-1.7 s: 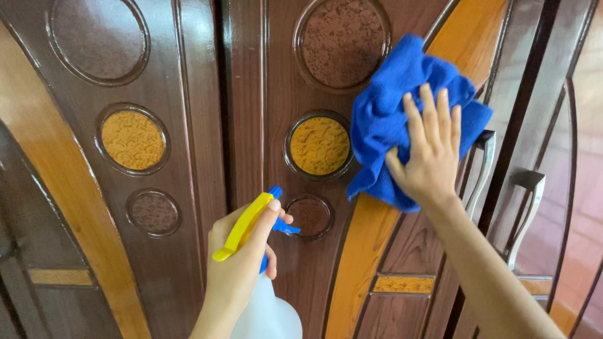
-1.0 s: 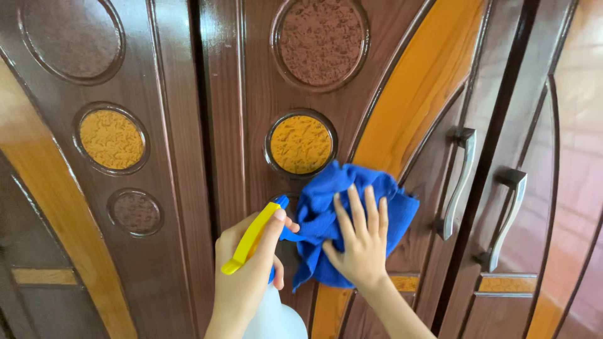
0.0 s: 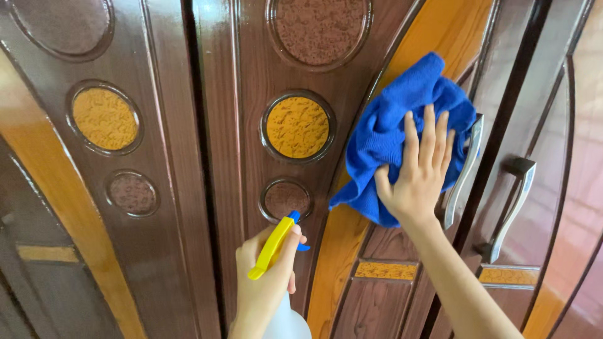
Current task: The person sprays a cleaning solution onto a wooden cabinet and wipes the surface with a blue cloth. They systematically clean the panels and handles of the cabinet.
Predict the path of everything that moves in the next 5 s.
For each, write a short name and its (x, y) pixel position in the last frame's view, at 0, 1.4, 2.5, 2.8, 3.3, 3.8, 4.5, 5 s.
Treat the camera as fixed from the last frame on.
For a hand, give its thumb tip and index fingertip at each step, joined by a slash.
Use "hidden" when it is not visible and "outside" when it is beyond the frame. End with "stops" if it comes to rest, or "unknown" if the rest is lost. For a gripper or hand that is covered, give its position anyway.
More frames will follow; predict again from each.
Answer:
blue cloth: (407, 141) (252, 269) (315, 207) (267, 175) (315, 268) (377, 160) (359, 295) (394, 181)
spray bottle with yellow head: (280, 292) outside outside (188, 334) (201, 322) (249, 335) outside outside
left hand: (296, 229)/(302, 241) (199, 275)/(213, 286) (178, 274)/(192, 285) (202, 275)/(214, 284) (219, 283)/(228, 288) (262, 276)/(271, 282) (288, 291)/(293, 301) (283, 283)/(289, 296)
right hand: (387, 166)/(410, 115) (250, 294)/(234, 259) (295, 227)/(298, 182) (255, 203)/(252, 155) (300, 288)/(304, 247) (364, 176)/(377, 127) (341, 310)/(354, 274) (372, 197)/(398, 156)

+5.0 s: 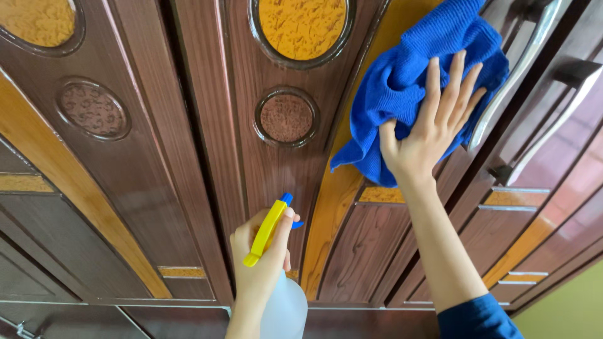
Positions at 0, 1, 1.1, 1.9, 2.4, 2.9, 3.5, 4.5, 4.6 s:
blue cloth: (422, 94) (416, 220) (417, 218) (255, 177) (306, 222) (361, 123) (328, 240) (379, 242) (380, 245)
spray bottle with yellow head: (278, 278) (293, 295) (290, 294) (217, 282) (215, 295) (229, 290) (238, 303) (277, 290) (277, 296)
left hand: (290, 211)/(296, 224) (325, 234)/(322, 242) (321, 235)/(318, 242) (235, 227)/(242, 233) (232, 237)/(241, 247) (243, 237)/(251, 245) (252, 245)/(260, 254) (290, 241)/(295, 250) (289, 247)/(294, 253)
right hand: (391, 115)/(433, 60) (394, 227)/(422, 200) (394, 225)/(423, 200) (223, 199)/(235, 162) (287, 241)/(289, 209) (336, 143)/(353, 97) (308, 254)/(312, 226) (354, 253)/(374, 231) (357, 256)/(374, 232)

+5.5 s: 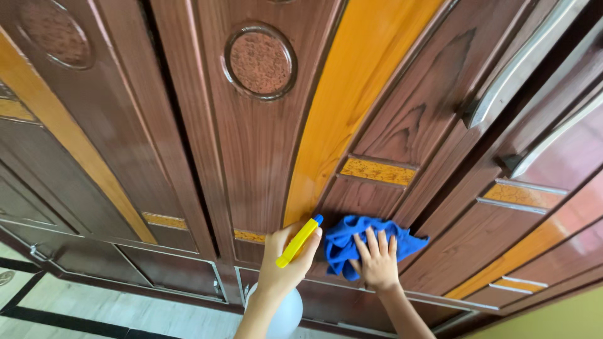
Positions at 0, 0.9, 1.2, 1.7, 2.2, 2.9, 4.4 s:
blue cloth: (367, 245) (299, 205) (286, 229) (237, 108) (243, 235) (331, 118) (347, 237)
spray bottle with yellow head: (281, 284) (222, 282) (189, 281) (156, 271) (139, 266) (184, 258) (241, 287)
left hand: (319, 229)/(314, 238) (246, 224)/(245, 230) (210, 227)/(213, 237) (178, 220)/(184, 228) (164, 218)/(168, 223) (204, 215)/(211, 222) (254, 247)/(259, 252)
right hand: (351, 260)/(358, 234) (290, 228)/(278, 194) (288, 249)/(264, 224) (225, 150)/(204, 96) (245, 249)/(217, 229) (299, 148)/(312, 102) (333, 252)/(334, 228)

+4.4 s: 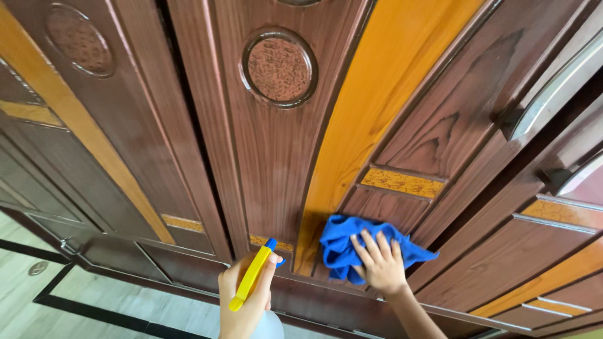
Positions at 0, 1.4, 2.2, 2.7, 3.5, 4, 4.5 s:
blue cloth: (367, 247) (325, 217) (278, 84) (242, 156) (206, 21) outside hidden
spray bottle with yellow head: (259, 299) (215, 252) (207, 208) (193, 204) (79, 68) outside hidden
left hand: (273, 258)/(278, 263) (233, 217)/(241, 221) (217, 206)/(220, 206) (204, 204)/(208, 204) (92, 27)/(130, 41) unknown
right hand: (353, 261)/(353, 237) (304, 229)/(313, 200) (248, 113)/(257, 44) (225, 170)/(218, 122) (178, 59)/outside unknown

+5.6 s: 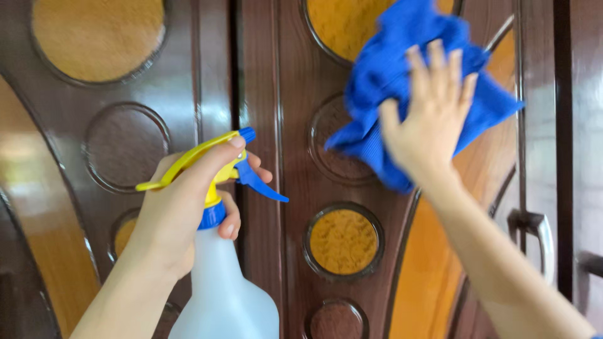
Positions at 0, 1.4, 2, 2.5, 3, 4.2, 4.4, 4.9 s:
blue cloth: (419, 94) outside outside outside outside outside outside outside
spray bottle with yellow head: (219, 247) outside outside outside outside outside outside outside
left hand: (234, 143)/(250, 166) outside outside outside outside outside outside outside
right hand: (391, 103)/(417, 50) outside outside outside outside outside outside outside

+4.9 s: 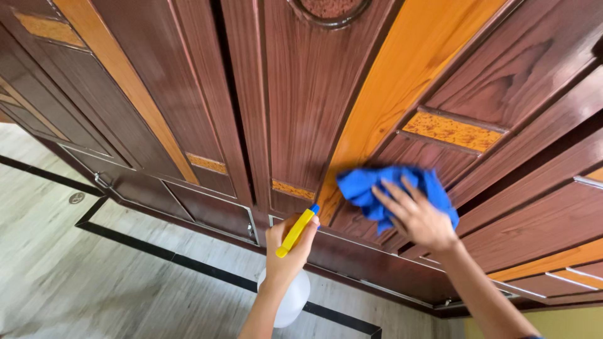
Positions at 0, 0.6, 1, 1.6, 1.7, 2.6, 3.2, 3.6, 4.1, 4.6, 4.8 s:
blue cloth: (396, 196) (334, 182) (336, 177) (301, 75) (286, 102) (296, 128) (290, 151) (255, 198) (269, 127) (283, 203) (300, 221)
spray bottle with yellow head: (287, 269) (246, 241) (221, 240) (217, 216) (215, 215) (198, 223) (206, 215) (190, 227) (194, 219) (199, 213) (201, 212)
left hand: (315, 217)/(314, 224) (272, 191)/(274, 198) (249, 187)/(248, 198) (239, 170)/(239, 181) (237, 168)/(237, 179) (218, 174)/(225, 180) (225, 170)/(231, 178) (209, 176)/(216, 183) (212, 174)/(219, 181) (219, 175)/(224, 180) (221, 184)/(222, 186)
right hand: (389, 216)/(374, 190) (325, 207)/(314, 179) (329, 201)/(317, 170) (272, 113)/(267, 63) (273, 133)/(263, 90) (293, 157)/(276, 120) (288, 162)/(274, 141) (260, 215)/(238, 198) (268, 146)/(251, 123) (282, 213)/(264, 199) (299, 229)/(282, 216)

